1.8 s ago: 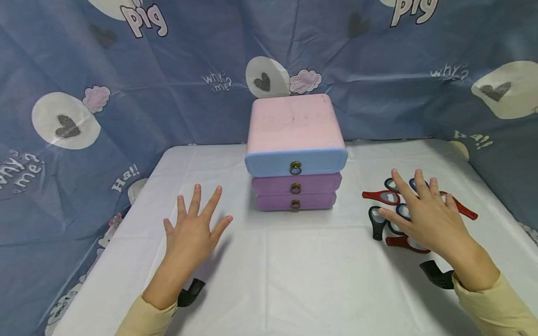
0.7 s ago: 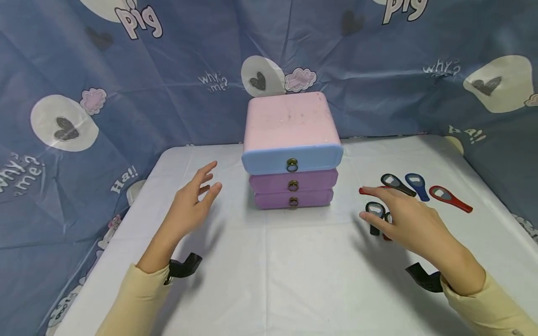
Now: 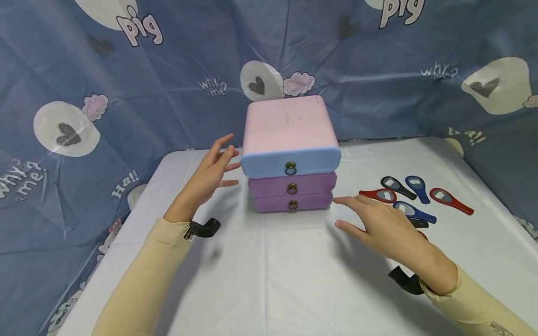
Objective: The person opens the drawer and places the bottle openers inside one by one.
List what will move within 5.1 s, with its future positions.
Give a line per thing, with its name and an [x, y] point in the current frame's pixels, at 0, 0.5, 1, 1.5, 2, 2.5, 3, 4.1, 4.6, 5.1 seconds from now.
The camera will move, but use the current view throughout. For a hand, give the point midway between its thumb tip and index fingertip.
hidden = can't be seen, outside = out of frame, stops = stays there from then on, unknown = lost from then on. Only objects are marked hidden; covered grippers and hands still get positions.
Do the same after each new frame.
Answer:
light blue drawer with ring pull: [291, 162] [291, 162] [291, 162] [291, 162] [291, 162] [294, 173] [294, 185] [297, 193] stops
left hand: [229, 141] [240, 135] stops
right hand: [328, 212] [307, 204] [287, 196] [285, 190] [289, 181] [292, 195] [291, 219] [294, 239] [320, 243] [411, 209]

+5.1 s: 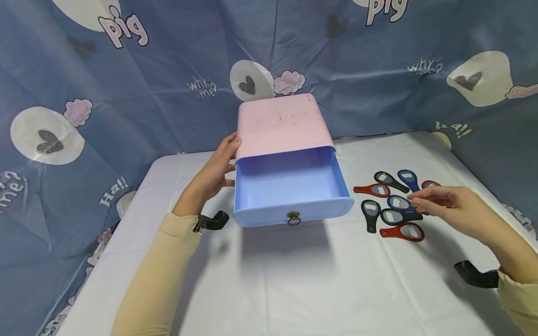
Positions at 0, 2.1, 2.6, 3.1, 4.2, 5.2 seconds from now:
red bottle opener: [432, 185] hidden hidden hidden [422, 150] [375, 136]
left hand: [233, 136] [233, 147] stops

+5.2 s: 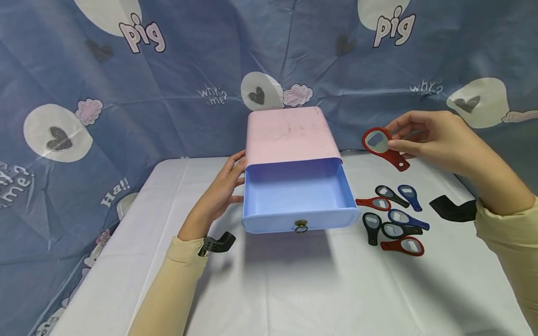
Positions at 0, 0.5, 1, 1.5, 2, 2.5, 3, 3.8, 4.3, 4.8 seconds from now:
red bottle opener: [385, 148] [351, 157] [315, 168] [293, 182] [286, 194] [280, 203] stops
right hand: [381, 141] [346, 152] [305, 160] [281, 174] [273, 190] [271, 188] [277, 180] [319, 146] [356, 132] [383, 129]

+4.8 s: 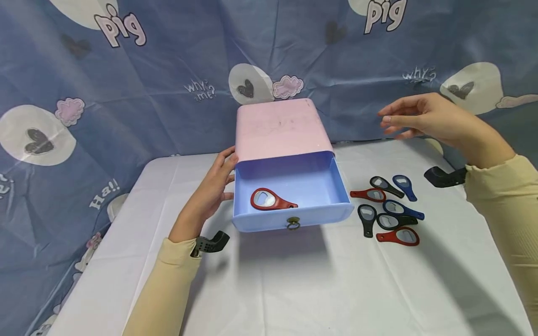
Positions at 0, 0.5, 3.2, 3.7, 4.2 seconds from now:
blue bottle opener: [404, 187] [404, 187] hidden hidden [424, 171]
right hand: [375, 120] [388, 131] unknown

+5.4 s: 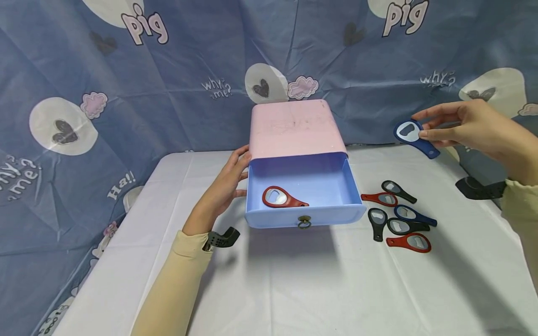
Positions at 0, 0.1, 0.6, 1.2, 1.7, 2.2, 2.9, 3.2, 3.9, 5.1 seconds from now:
blue bottle opener: [416, 138] [412, 137] [387, 139] [352, 156] [327, 172] [319, 183] [309, 194] stops
right hand: [408, 127] [403, 125] [379, 129] [343, 146] [316, 165] [305, 176] [300, 175] [299, 174] [298, 226] [302, 242]

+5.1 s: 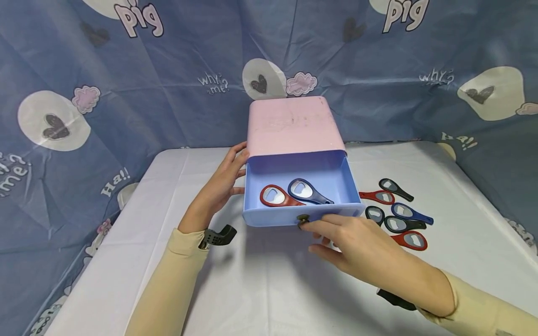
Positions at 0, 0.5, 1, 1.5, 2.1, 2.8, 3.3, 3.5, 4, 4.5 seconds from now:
light blue drawer with ring pull: [302, 193] [303, 190] [302, 182] [299, 170] [297, 163] stops
right hand: [300, 241] [301, 232] [298, 210] [294, 191] [292, 181] [290, 182] [294, 192] [294, 197] [291, 203] [290, 206]

